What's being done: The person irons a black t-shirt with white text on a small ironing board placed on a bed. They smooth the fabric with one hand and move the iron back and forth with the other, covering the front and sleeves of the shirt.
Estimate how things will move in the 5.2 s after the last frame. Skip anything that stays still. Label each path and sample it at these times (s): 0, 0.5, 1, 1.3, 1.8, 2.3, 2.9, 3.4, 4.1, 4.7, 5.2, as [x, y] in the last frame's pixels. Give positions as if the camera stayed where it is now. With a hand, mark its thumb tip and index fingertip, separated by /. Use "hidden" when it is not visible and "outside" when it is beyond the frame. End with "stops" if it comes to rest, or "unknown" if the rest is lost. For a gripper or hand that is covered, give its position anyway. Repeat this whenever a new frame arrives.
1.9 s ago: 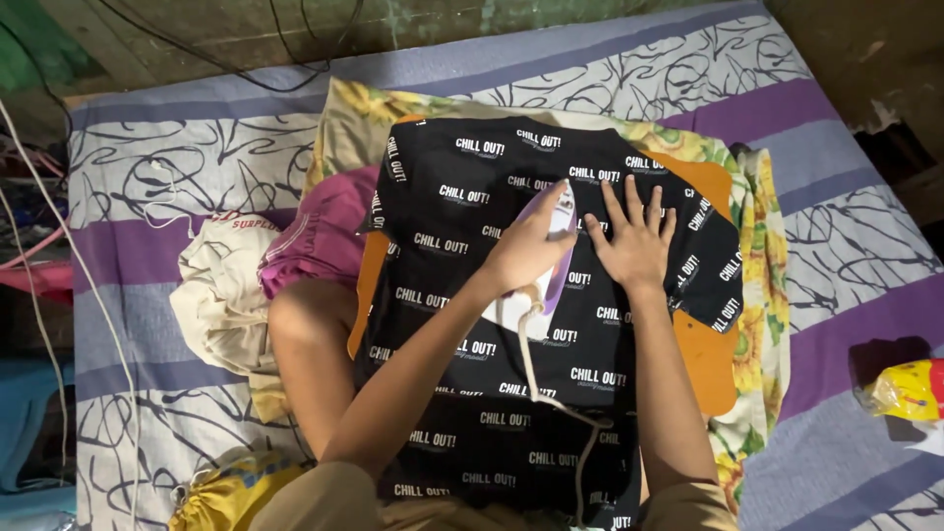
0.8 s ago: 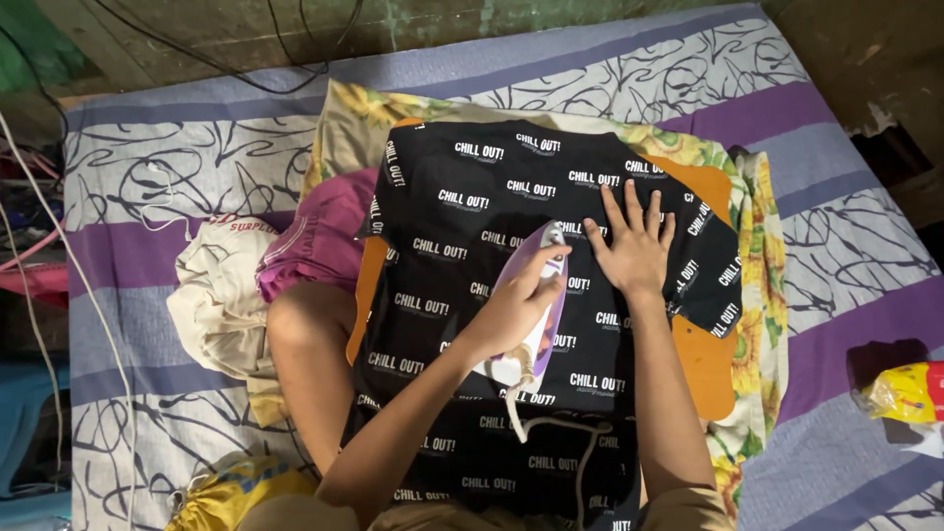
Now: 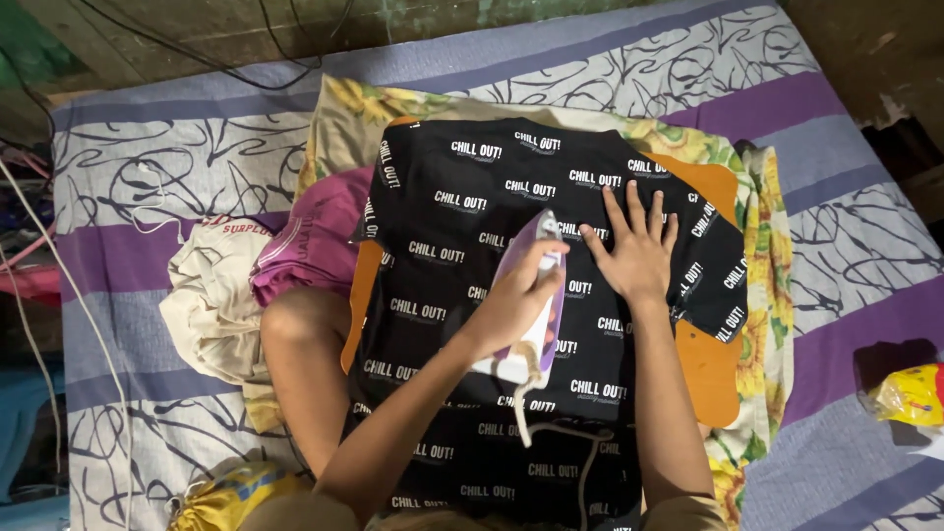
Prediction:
purple and white iron: [528, 301] [542, 216] [541, 217] [539, 222] [537, 233] [528, 259] [522, 315] [516, 362] [543, 273] [544, 242] [531, 279]
left hand: [558, 272]/[566, 256] [575, 171]/[578, 159] [565, 169]/[570, 158] [566, 175]/[570, 161] [571, 184]/[562, 154] [559, 217]/[555, 187] [550, 282]/[554, 250] [561, 356]/[578, 317] [580, 239]/[574, 207] [575, 198]/[570, 170] [563, 235]/[561, 206]
right hand: [581, 228]/[604, 189] [583, 227]/[606, 189] [581, 225]/[606, 188] [581, 226]/[604, 188] [583, 212]/[599, 190] [579, 207]/[583, 175] [579, 207]/[583, 176] [587, 207]/[582, 179] [622, 197]/[625, 164] [605, 199]/[597, 171] [600, 200]/[593, 170]

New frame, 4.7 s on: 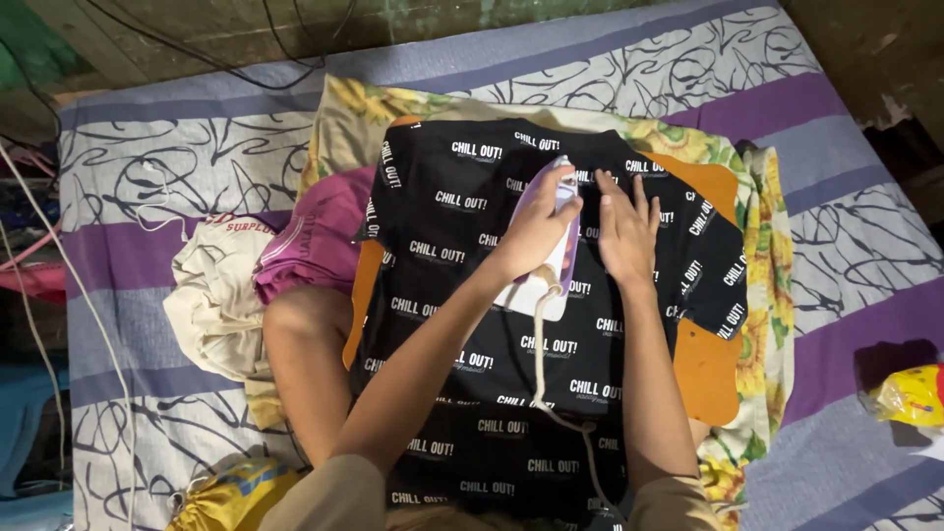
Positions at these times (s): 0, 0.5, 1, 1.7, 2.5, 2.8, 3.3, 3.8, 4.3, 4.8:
purple and white iron: [544, 242] [532, 279] [518, 312] [507, 335] [514, 274] [521, 224] [523, 212] [519, 244] [510, 279] [503, 311]
left hand: [576, 198]/[571, 170] [564, 235]/[561, 206] [548, 277]/[549, 247] [539, 305]/[544, 268] [538, 234]/[536, 207] [551, 181]/[546, 155] [549, 165]/[546, 141] [542, 199]/[543, 173] [540, 242]/[541, 211] [531, 275]/[531, 242]
right hand: [606, 199]/[598, 172] [601, 200]/[594, 171] [594, 205]/[586, 177] [583, 208]/[584, 181] [565, 218]/[586, 180] stops

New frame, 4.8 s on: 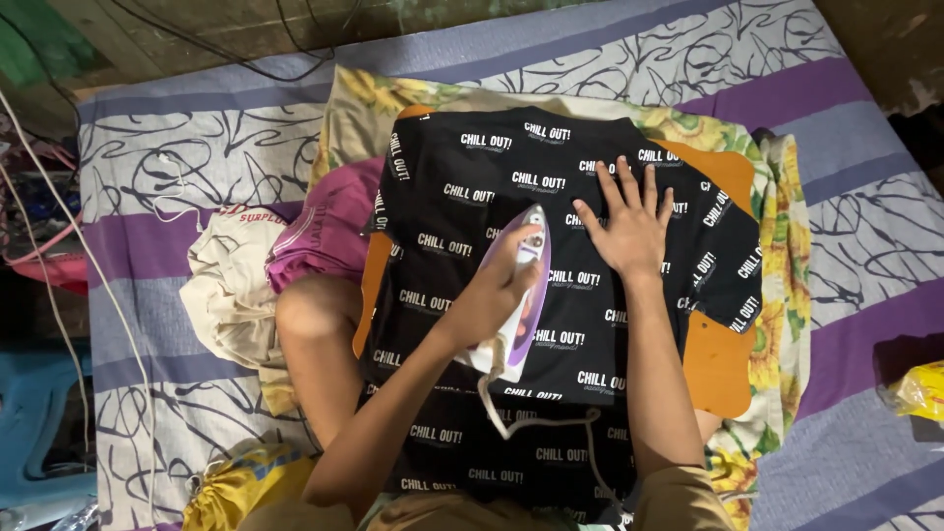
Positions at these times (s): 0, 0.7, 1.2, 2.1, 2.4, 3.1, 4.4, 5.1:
purple and white iron: [510, 295] [504, 339] [509, 299] [516, 187] [514, 192] [502, 240] [492, 336] [489, 272]
left hand: [538, 259]/[540, 227] [527, 307]/[529, 269] [537, 261]/[537, 229] [539, 133]/[532, 109] [537, 143]/[531, 116] [528, 203]/[530, 169] [519, 314]/[526, 270] [522, 234]/[520, 191]

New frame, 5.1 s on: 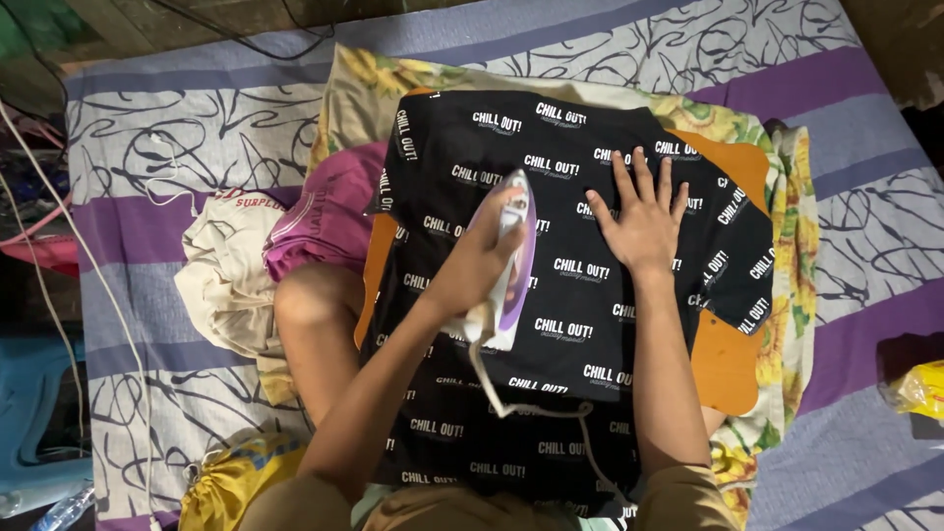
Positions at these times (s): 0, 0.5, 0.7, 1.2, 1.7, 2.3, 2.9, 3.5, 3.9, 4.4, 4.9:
purple and white iron: [497, 264] [504, 182] [508, 171] [503, 183] [495, 218] [487, 272] [484, 331] [481, 344] [457, 325] [472, 291] [498, 200]
left hand: [534, 226]/[531, 180] [524, 127]/[520, 102] [530, 112]/[523, 88] [525, 130]/[522, 107] [523, 175]/[522, 142] [520, 232]/[522, 198] [514, 296]/[515, 247] [511, 318]/[514, 276] [485, 298]/[485, 251] [507, 254]/[500, 206] [525, 154]/[521, 120]
right hand: [588, 193]/[614, 155] [589, 191]/[614, 153] [590, 190]/[617, 150] [589, 193]/[615, 155] [588, 194]/[615, 155] [588, 193]/[614, 157] [588, 197]/[617, 160] [551, 241]/[569, 198] stops

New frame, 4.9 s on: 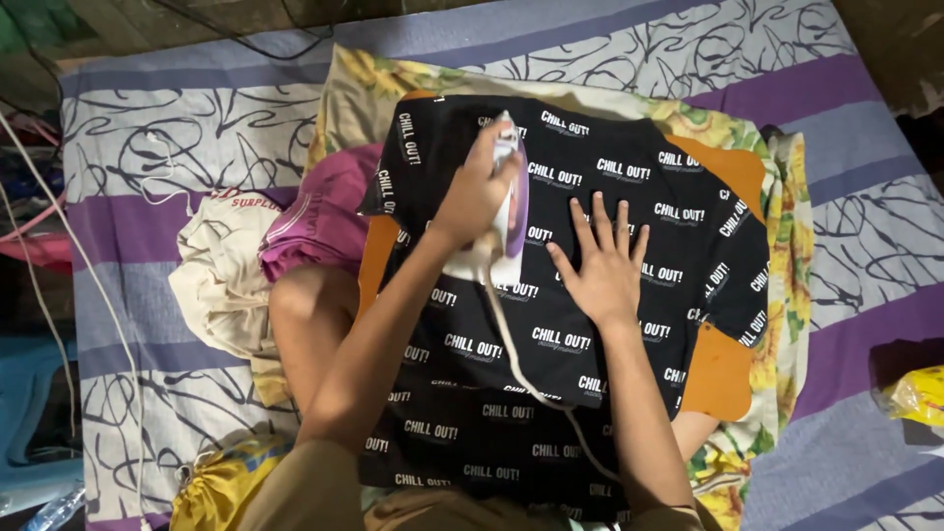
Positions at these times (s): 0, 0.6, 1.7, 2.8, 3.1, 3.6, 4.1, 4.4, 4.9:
purple and white iron: [494, 204] [500, 183] [456, 292] [487, 319] [490, 291] [509, 217] [517, 193] [498, 216] [461, 276]
left hand: [521, 158]/[518, 125] [523, 131]/[524, 102] [488, 262]/[490, 216] [519, 293]/[525, 255] [524, 255]/[528, 219] [543, 169]/[541, 143] [551, 145]/[548, 118] [540, 176]/[544, 143] [499, 238]/[509, 196]
right hand: [549, 247]/[571, 202] [552, 244]/[574, 200] [550, 246]/[573, 203] [573, 233]/[602, 198] [562, 225]/[586, 184] stops

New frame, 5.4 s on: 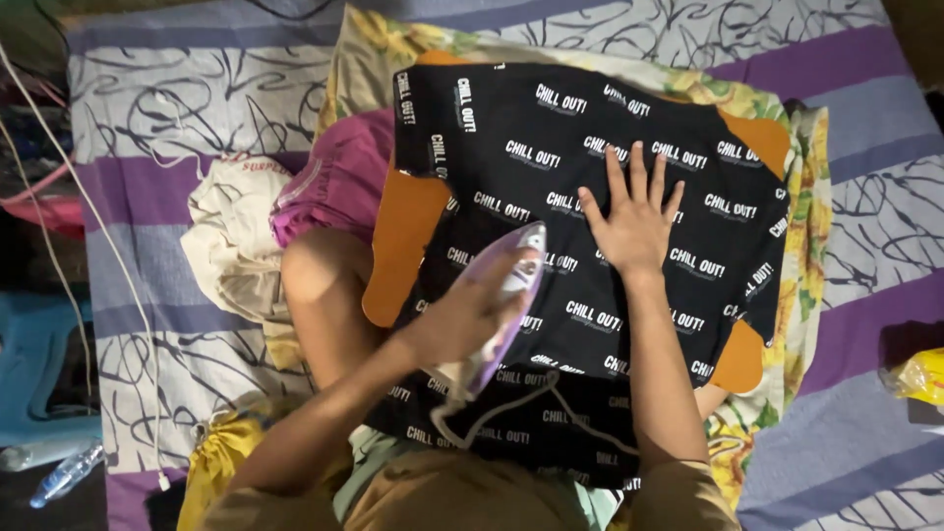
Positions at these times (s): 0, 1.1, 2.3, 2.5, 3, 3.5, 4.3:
purple and white iron: [490, 313] [477, 312] [453, 285] [456, 297] [504, 299] [507, 214] [511, 202]
left hand: [521, 301]/[541, 249] [508, 293]/[507, 233] [473, 257]/[473, 214] [482, 273]/[482, 226] [543, 270]/[540, 221] [548, 172]/[536, 137] [548, 167]/[551, 128]

